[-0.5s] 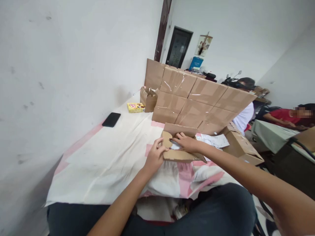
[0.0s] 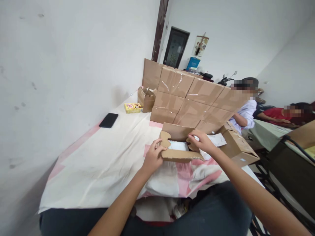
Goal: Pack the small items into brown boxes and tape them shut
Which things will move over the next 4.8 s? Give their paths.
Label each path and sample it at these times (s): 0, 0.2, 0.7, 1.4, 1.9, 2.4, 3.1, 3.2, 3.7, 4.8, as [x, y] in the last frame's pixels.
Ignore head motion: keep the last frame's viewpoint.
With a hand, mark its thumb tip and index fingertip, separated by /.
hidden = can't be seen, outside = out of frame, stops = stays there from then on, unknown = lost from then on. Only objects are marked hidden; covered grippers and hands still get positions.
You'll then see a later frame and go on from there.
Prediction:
long brown cardboard box: [180, 147] [178, 146] [176, 145] [174, 143] [174, 144] [173, 146] stops
left hand: [162, 153]/[166, 150] [164, 144]/[164, 143] [171, 150]/[172, 141] [173, 150]/[176, 139] [169, 152]/[178, 143] [209, 162]/[207, 142] [208, 158]/[203, 141] stops
right hand: [188, 138]/[186, 139] [197, 137]/[197, 130] [206, 136]/[201, 138] [213, 141]/[210, 145] [208, 139]/[207, 143] [213, 143]/[213, 144] [210, 158]/[214, 156] [211, 157]/[214, 156] [212, 159]/[212, 160] [209, 160]/[212, 162]

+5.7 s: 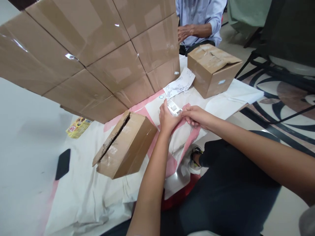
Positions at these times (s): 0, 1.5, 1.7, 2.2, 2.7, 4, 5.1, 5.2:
strip of clear tape: hidden hidden hidden hidden hidden [172, 111] [126, 171] [111, 175]
left hand: [182, 113]/[166, 99] [180, 112]/[164, 98] [182, 113]/[165, 98] [182, 113]/[166, 98] [182, 113]/[166, 98] [165, 110]/[173, 111] [126, 163]/[136, 166] [104, 170]/[118, 174]
right hand: [181, 114]/[185, 117] [180, 118]/[185, 119] [181, 118]/[185, 119] [181, 119]/[185, 119] [182, 119]/[185, 120] [175, 114]/[178, 116] [141, 113]/[135, 104] [133, 123]/[125, 111]

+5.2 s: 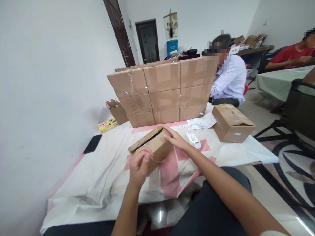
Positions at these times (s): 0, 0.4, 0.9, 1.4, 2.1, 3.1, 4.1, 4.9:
strip of clear tape: [154, 157] [151, 139] [160, 134] [159, 135] [159, 137] hidden hidden hidden
left hand: [148, 154]/[151, 162] [153, 133]/[152, 138] [163, 134]/[157, 131] [161, 136]/[158, 132] [157, 129]/[159, 128] [161, 142]/[159, 127] stops
right hand: [164, 136]/[161, 126] [163, 142]/[161, 136] [167, 138]/[162, 134] [164, 141]/[161, 136] [165, 142]/[161, 142] [201, 124]/[196, 123] [195, 129]/[190, 129] [191, 127]/[188, 129]

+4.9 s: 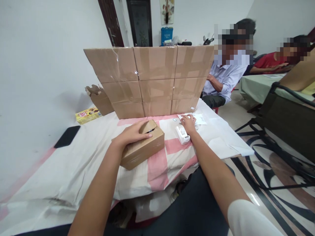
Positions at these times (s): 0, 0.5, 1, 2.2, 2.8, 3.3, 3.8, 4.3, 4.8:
white sheet of sticker labels: [192, 119] [191, 124] [191, 124] [194, 125] [194, 125] [194, 125] [195, 124] [188, 122] [184, 124]
left hand: [151, 135]/[150, 119] [151, 135]/[150, 119] [151, 135]/[150, 119] [151, 135]/[149, 119] [151, 135]/[150, 119] [151, 135]/[149, 120] [184, 129]/[183, 124] [180, 125]/[182, 128] [175, 125]/[174, 127]
right hand: [182, 121]/[179, 122] [177, 123]/[175, 124] [178, 126]/[175, 127] [182, 122]/[179, 124] [182, 121]/[179, 123] [182, 121]/[179, 121] [183, 120]/[180, 119] [183, 123]/[180, 123] [194, 122]/[190, 120]

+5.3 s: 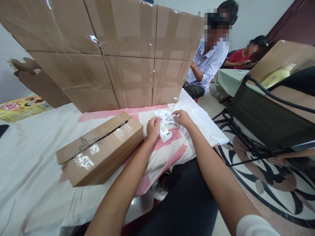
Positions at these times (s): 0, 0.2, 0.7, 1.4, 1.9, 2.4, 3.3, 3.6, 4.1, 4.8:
small white sticker: hidden hidden hidden hidden hidden hidden hidden hidden [182, 113] [190, 107]
right hand: [175, 117]/[172, 115] [177, 118]/[173, 116] [185, 118]/[183, 115] [186, 117]/[183, 115] [186, 117]/[182, 114] [185, 119]/[182, 116] [186, 118]/[182, 117] [187, 115]/[184, 114] [184, 114]/[181, 113] [188, 108]/[189, 107]

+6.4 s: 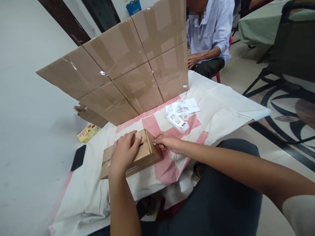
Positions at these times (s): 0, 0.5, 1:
right hand: [153, 143]/[156, 138] [151, 147]/[161, 144] [152, 141]/[156, 146]

